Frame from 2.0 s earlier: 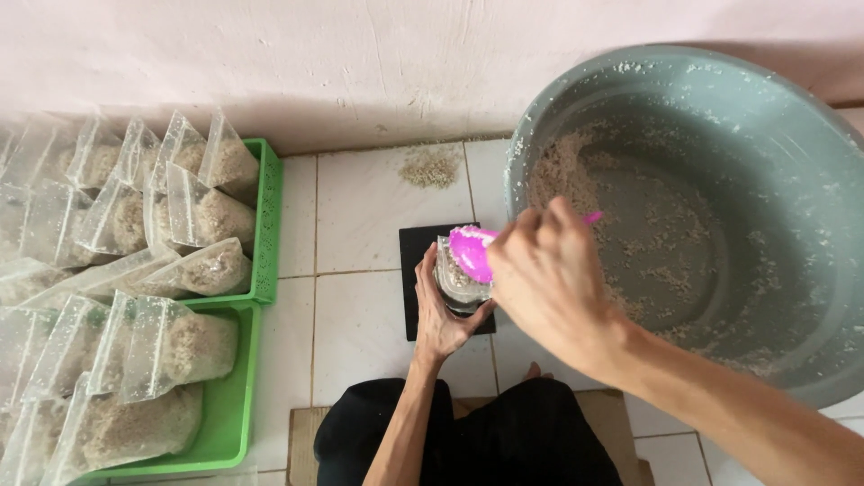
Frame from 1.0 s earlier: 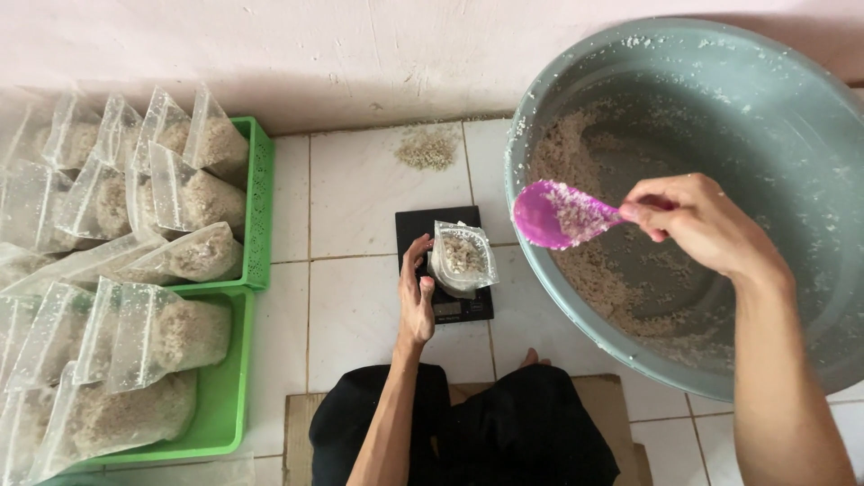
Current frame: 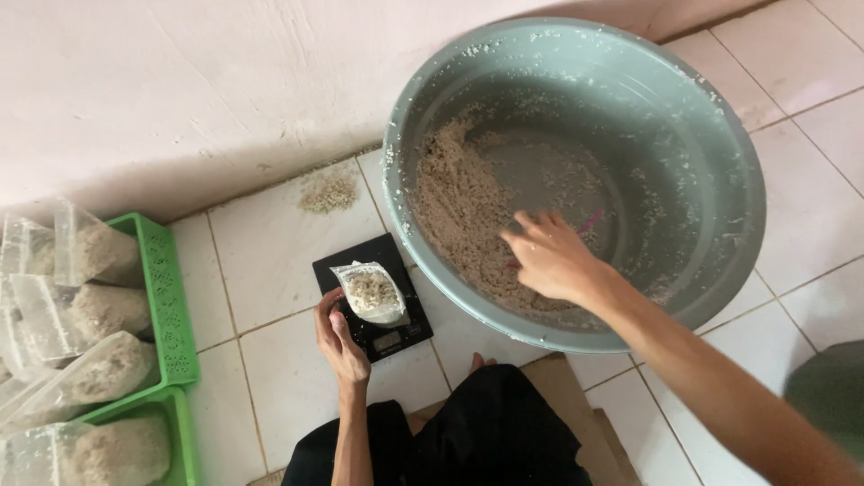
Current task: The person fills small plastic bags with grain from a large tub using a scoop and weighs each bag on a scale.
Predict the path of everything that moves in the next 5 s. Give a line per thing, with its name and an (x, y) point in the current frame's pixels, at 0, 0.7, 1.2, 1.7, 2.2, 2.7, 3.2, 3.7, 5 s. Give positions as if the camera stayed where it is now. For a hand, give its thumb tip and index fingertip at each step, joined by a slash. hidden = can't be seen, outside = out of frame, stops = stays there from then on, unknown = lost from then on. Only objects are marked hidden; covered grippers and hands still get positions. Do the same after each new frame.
open clear bag of grain: (371, 294) (371, 294) (370, 293) (364, 295) (372, 299) (371, 302) (369, 299) (367, 291) (375, 272)
left hand: (327, 314)/(339, 289) (338, 308)/(337, 290) (338, 311)/(324, 288) (335, 309)/(338, 289) (376, 339)/(358, 303) (371, 331)/(352, 298) (361, 332)/(348, 296) (354, 324)/(349, 304) (282, 333)/(318, 312)
right hand: (529, 268)/(511, 239) (393, 374)/(411, 326) (355, 329)/(378, 283) (341, 332)/(358, 292) (374, 325)/(383, 278) (389, 314)/(390, 303) (376, 328)/(374, 302) (360, 339)/(367, 289) (349, 293)/(369, 253)

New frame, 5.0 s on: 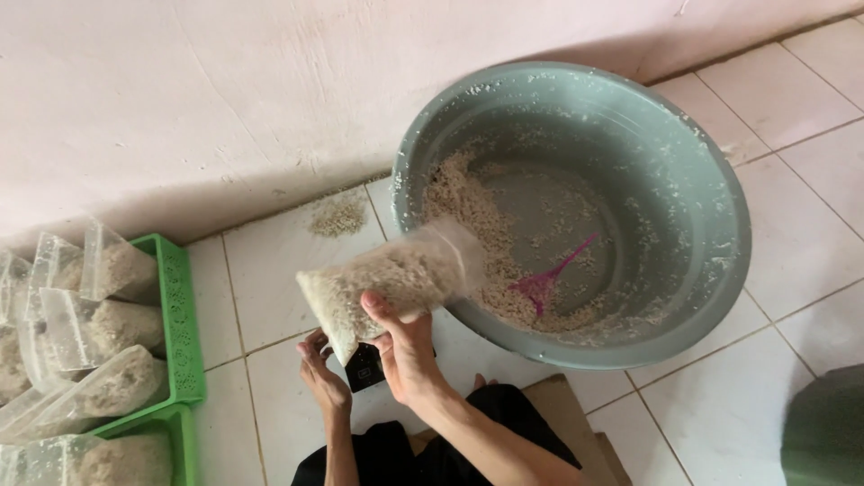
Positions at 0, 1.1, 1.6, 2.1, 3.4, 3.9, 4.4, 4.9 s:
open clear bag of grain: (391, 285) (392, 282) (398, 273) (393, 295) (373, 308) stops
left hand: (297, 348)/(330, 330) (336, 338)/(340, 331) (335, 337)/(341, 329) (340, 334)/(332, 318) (356, 341)/(334, 301) (366, 355)/(339, 309) (360, 356)/(327, 310) (351, 354)/(334, 310)
right hand: (367, 305)/(384, 270) (369, 305)/(396, 264) (375, 299)/(390, 274) (367, 330)/(386, 299) (374, 339)/(383, 303) (390, 342)/(404, 288) (397, 343)/(407, 280) (422, 330)/(411, 286)

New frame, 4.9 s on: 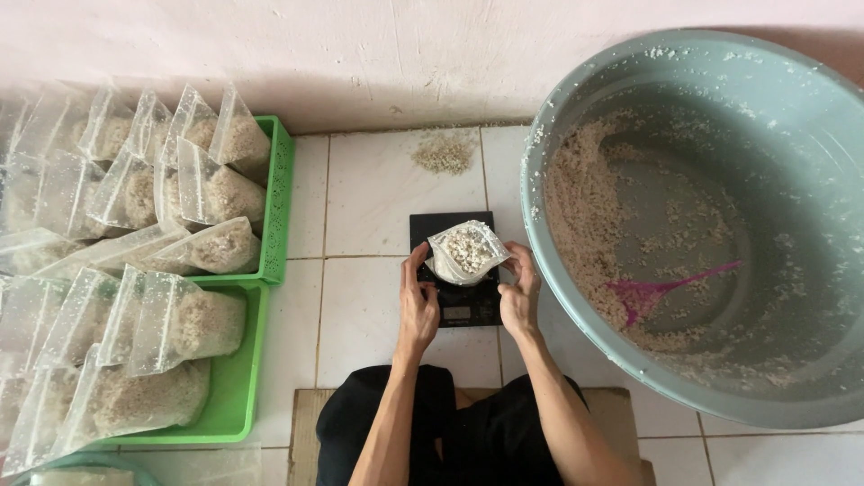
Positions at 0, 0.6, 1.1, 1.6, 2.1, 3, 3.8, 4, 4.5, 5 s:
open clear bag of grain: (466, 254) (466, 253) (468, 257) (468, 258) (467, 258) (467, 256) (466, 249) (465, 249) (434, 247) (440, 247)
left hand: (427, 290)/(425, 243) (427, 290)/(434, 248) (426, 295)/(434, 259) (444, 291)/(433, 250) (477, 289)/(434, 252) (467, 285)/(433, 252) (451, 276)/(431, 276) (468, 292)/(452, 287) (459, 275)/(413, 251) (459, 278)/(420, 245)
right hand: (499, 292)/(503, 245) (505, 287)/(506, 248) (502, 288)/(505, 251) (489, 282)/(512, 236) (486, 290)/(525, 234) (480, 300)/(517, 231) (484, 293)/(511, 238) (482, 299)/(496, 241) (463, 280)/(483, 273) (446, 274)/(467, 270)

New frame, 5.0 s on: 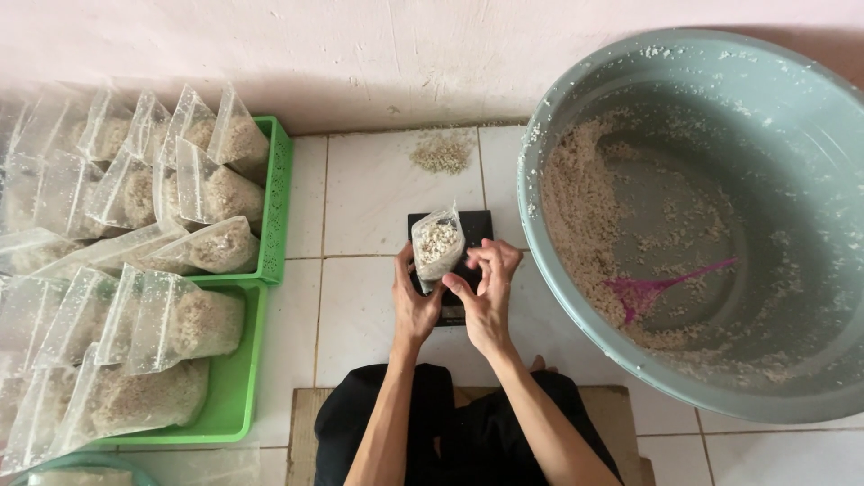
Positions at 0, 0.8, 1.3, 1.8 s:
right hand: (443, 272)/(464, 268) (459, 262)/(478, 263) (455, 266)/(485, 281) (450, 276)/(481, 287)

